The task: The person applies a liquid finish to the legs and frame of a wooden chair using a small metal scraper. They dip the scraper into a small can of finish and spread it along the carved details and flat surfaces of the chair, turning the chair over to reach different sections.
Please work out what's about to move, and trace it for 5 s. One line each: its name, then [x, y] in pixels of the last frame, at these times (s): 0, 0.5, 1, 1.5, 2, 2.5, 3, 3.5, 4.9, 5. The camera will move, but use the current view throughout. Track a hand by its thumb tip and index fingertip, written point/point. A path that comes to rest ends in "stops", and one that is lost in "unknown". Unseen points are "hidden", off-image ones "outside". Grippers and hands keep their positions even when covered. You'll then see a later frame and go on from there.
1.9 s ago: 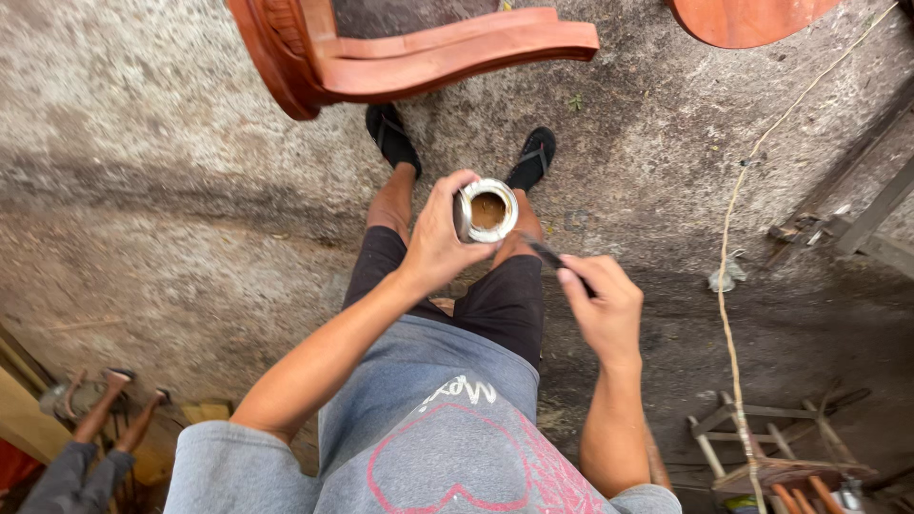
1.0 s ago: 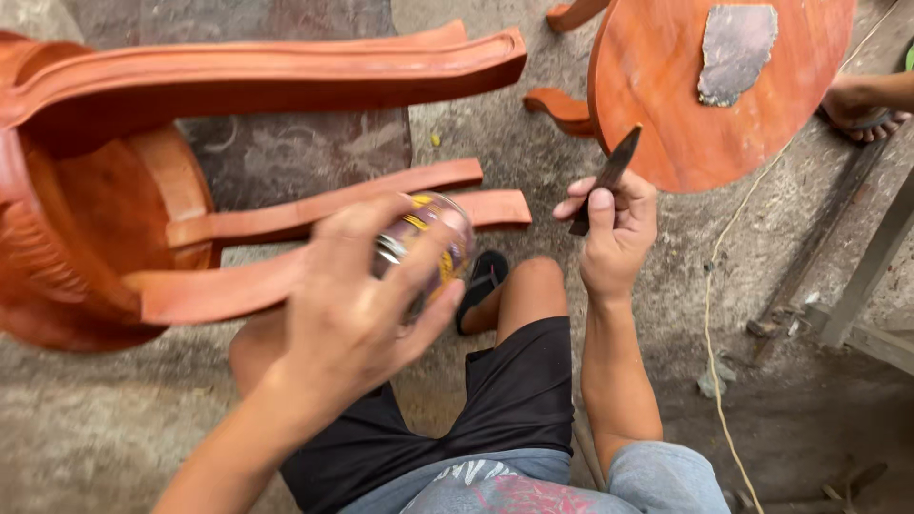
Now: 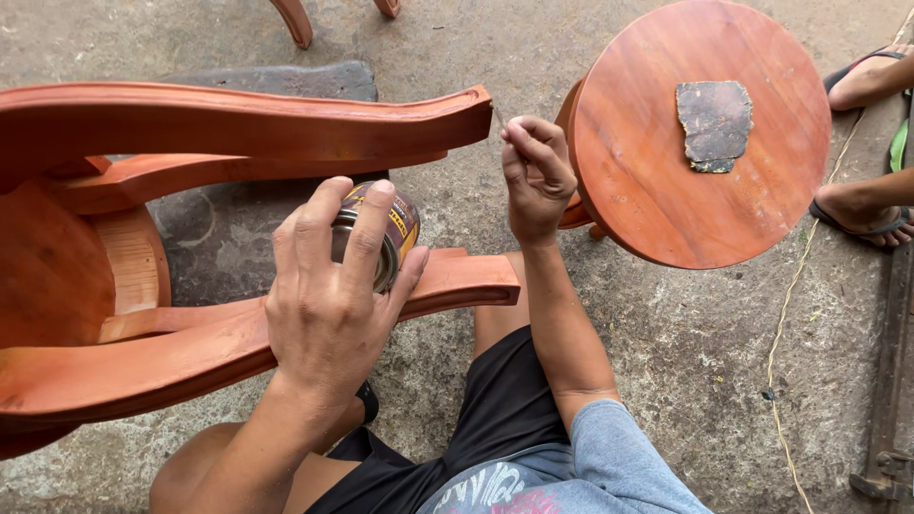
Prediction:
small dark metal scraper blade: [504, 128] [514, 130] [512, 155] [517, 146] [514, 141] [512, 140] [508, 126] stops
right hand: [506, 148]/[511, 129] [510, 148]/[513, 126] [514, 179]/[519, 151] [514, 172]/[519, 143] [509, 172]/[515, 145] [511, 172]/[514, 147] [513, 165]/[516, 140] [508, 161]/[513, 131] stops

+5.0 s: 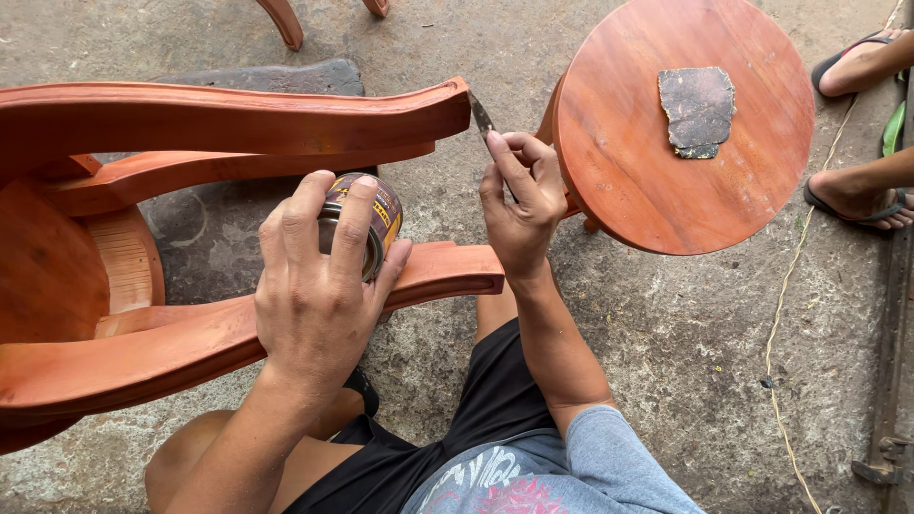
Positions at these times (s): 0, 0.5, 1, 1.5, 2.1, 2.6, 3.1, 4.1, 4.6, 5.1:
small open can of finish with purple and yellow label: [361, 223] [356, 228] [324, 237] outside [197, 491] outside outside hidden hidden hidden
small dark metal scraper blade: [488, 131] [487, 135] [530, 173] [426, 347] [314, 390] [265, 447] outside outside outside outside
left hand: [405, 246]/[367, 182] [402, 248]/[361, 186] [381, 256]/[294, 206] [298, 513]/outside [242, 480]/[153, 495] outside outside [149, 473]/[123, 443] [170, 496]/[132, 460] [196, 481]/[179, 456]
right hand: [489, 164]/[493, 135] [491, 155]/[493, 129] [531, 182]/[542, 156] [430, 350]/[436, 336] [326, 397]/[304, 383] [275, 458]/[258, 433] outside outside outside outside

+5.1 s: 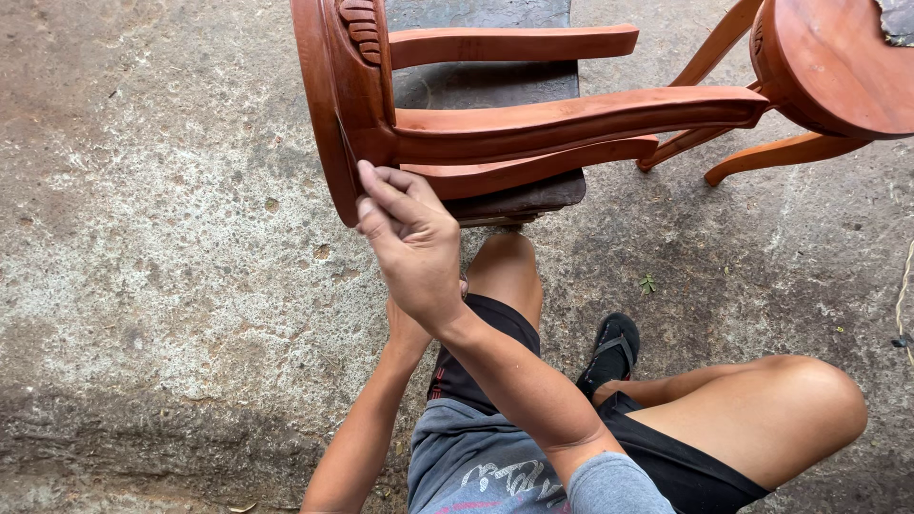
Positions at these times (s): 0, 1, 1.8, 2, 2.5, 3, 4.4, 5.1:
small open can of finish with purple and yellow label: hidden [457, 307] [575, 349] [597, 349] [636, 326] [605, 314] [519, 299] [488, 302]
small dark metal scraper blade: [351, 157] [554, 296] [611, 366] [633, 370] [664, 337] [699, 299] [609, 283] [735, 283]
round reddish wooden stool with carved curved legs: [454, 86] [454, 86] [454, 86] [454, 86] [454, 86] [454, 86] [454, 86] [586, 163]
left hand: [465, 286]/[437, 276] [471, 317]/[434, 285] [597, 378]/[564, 323] [617, 379]/[574, 319] [673, 368]/[615, 293] [626, 340]/[589, 286] [537, 330]/[510, 272] [507, 318]/[478, 271]
right hand: [362, 202]/[359, 164] [553, 310]/[557, 282] [593, 365]/[593, 341] [616, 367]/[618, 336] [652, 354]/[647, 314] [724, 318]/[703, 287] [604, 295]/[615, 278] [737, 285]/[755, 273]

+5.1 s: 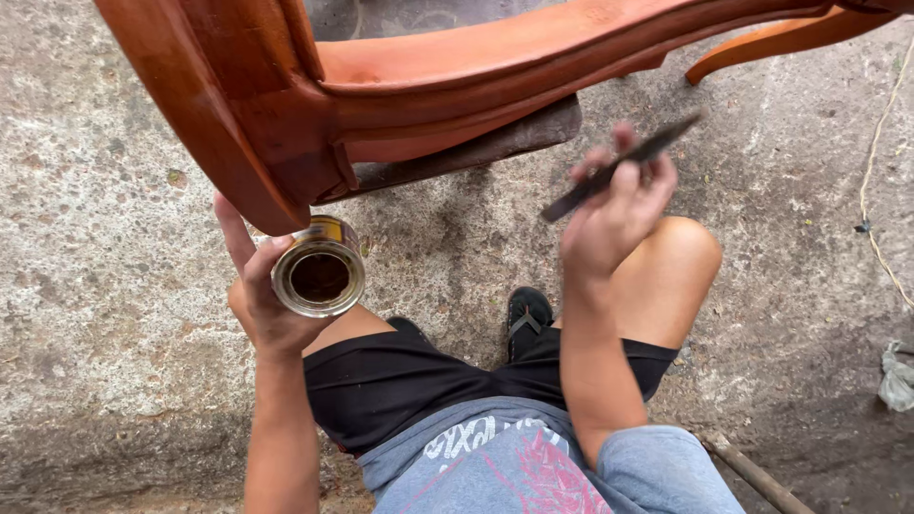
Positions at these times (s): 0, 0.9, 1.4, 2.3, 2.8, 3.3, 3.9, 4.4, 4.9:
small open can of finish with purple and yellow label: [320, 270] [365, 258] [370, 225] [398, 244] [398, 247] [395, 249] [393, 255] stops
small dark metal scraper blade: [621, 167] [540, 121] [449, 169] [422, 178] [422, 174] [417, 175] [409, 177] [404, 171] [402, 182]
round reddish wooden stool with carved curved legs: [336, 71] outside [337, 92] stops
left hand: [359, 276]/[285, 240] [400, 277]/[337, 232] [405, 245]/[364, 213] [424, 265]/[386, 218] [433, 263]/[397, 220] stops
right hand: [623, 170]/[643, 150] [543, 126]/[548, 105] [451, 193]/[455, 173] [429, 210]/[431, 182] [428, 213]/[433, 185] [422, 216]/[423, 186] [420, 213]/[420, 183] [419, 210]/[419, 180] [417, 216]/[414, 189]

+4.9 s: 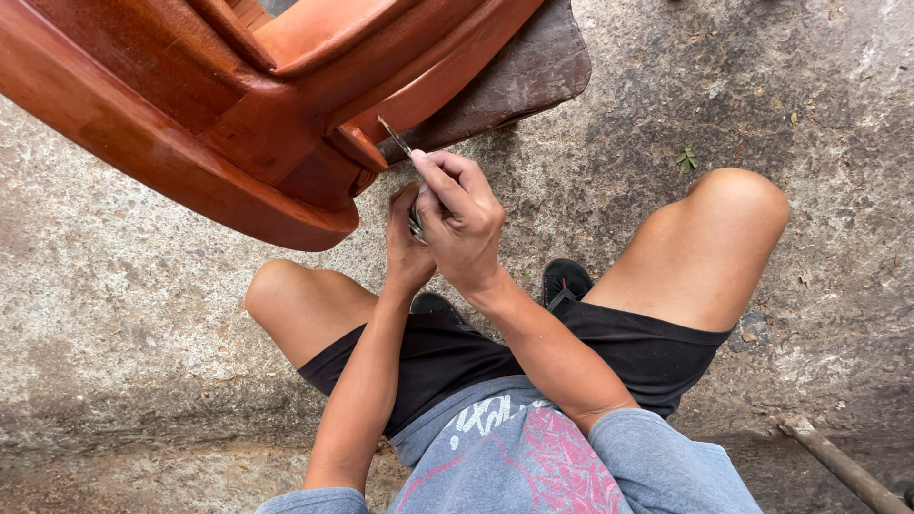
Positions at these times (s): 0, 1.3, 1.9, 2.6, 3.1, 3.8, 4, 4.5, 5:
left hand: [458, 223]/[421, 182] [458, 219]/[431, 184] [460, 228]/[425, 185] [458, 223]/[428, 184] [458, 220]/[426, 181] [458, 221]/[426, 183] [465, 216]/[452, 195] [466, 219]/[442, 189] [461, 215]/[434, 179]

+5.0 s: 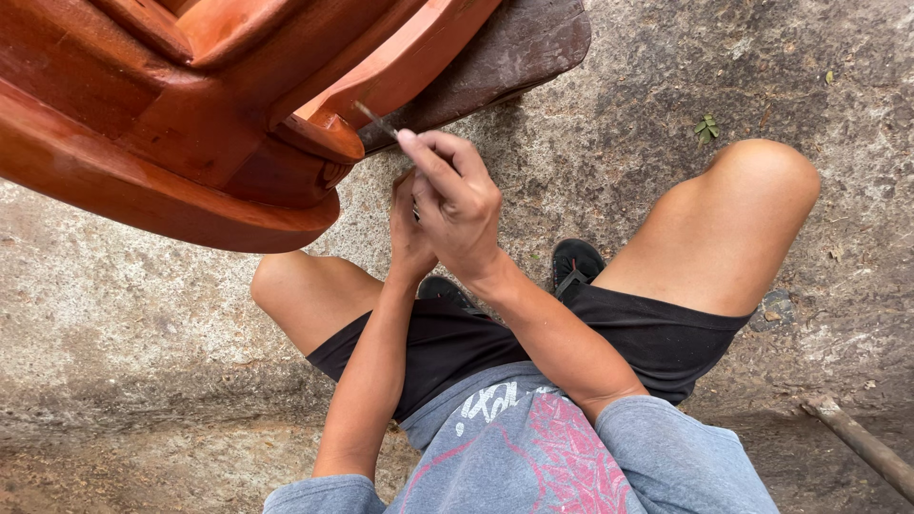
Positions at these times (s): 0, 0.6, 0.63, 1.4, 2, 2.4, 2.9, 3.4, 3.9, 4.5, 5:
small open can of finish with purple and yellow label: hidden [432, 193] [431, 192] [425, 186] [427, 183] [403, 184] [402, 180] [404, 177] [404, 175] stops
small dark metal scraper blade: [386, 127] [458, 62] [459, 60] [448, 51] [463, 55] [486, 46] [465, 61] [462, 61] [462, 68] [468, 65] [469, 60]
left hand: [457, 203]/[426, 166] [464, 218]/[423, 164] [464, 217]/[422, 164] [470, 204]/[428, 151] [461, 212]/[411, 153] [450, 212]/[396, 159] [446, 206]/[397, 162] [446, 202]/[394, 156] [447, 202]/[385, 153] [449, 198]/[393, 147] [443, 201]/[397, 155]
right hand: [423, 167]/[401, 134] [468, 123]/[469, 69] [469, 123]/[469, 70] [444, 119]/[450, 64] [467, 118]/[474, 71] [490, 108]/[494, 61] [474, 119]/[476, 72] [468, 118]/[470, 74] [472, 120]/[473, 77] [481, 119]/[479, 77] [466, 114]/[470, 72]

